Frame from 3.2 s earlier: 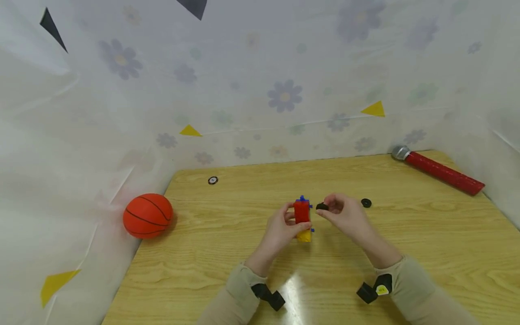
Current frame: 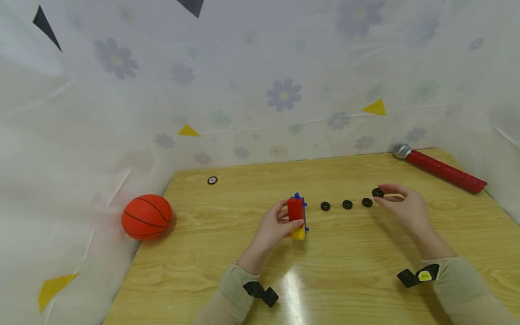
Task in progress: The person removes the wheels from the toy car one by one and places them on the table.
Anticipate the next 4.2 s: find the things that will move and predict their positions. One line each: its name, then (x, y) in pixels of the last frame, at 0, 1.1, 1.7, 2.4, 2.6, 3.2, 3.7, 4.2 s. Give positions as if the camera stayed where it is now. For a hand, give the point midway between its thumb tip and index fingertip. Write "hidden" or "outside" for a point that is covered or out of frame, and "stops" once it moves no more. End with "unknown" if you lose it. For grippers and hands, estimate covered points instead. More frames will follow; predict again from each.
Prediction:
left hand: (301, 209) (300, 210) (301, 210) (300, 210) (300, 210) (299, 215) (302, 216) (308, 219)
right hand: (378, 192) (388, 197) (388, 199) (389, 199) (390, 197) (371, 193) (352, 201) (335, 209)

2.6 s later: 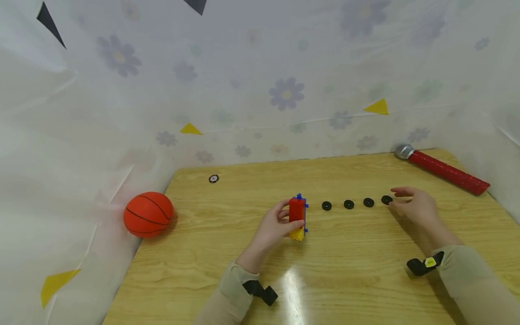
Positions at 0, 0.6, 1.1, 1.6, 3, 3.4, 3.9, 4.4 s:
red, yellow and blue toy car: (298, 218) (298, 217) (301, 220) (306, 222) (311, 228) (310, 230) stops
left hand: (301, 209) (301, 214) (304, 215) (309, 218) (305, 228) (303, 230) (303, 234) (302, 234)
right hand: (392, 197) (372, 193) (354, 201) (337, 209) (329, 225) (327, 228) (326, 233) (326, 233)

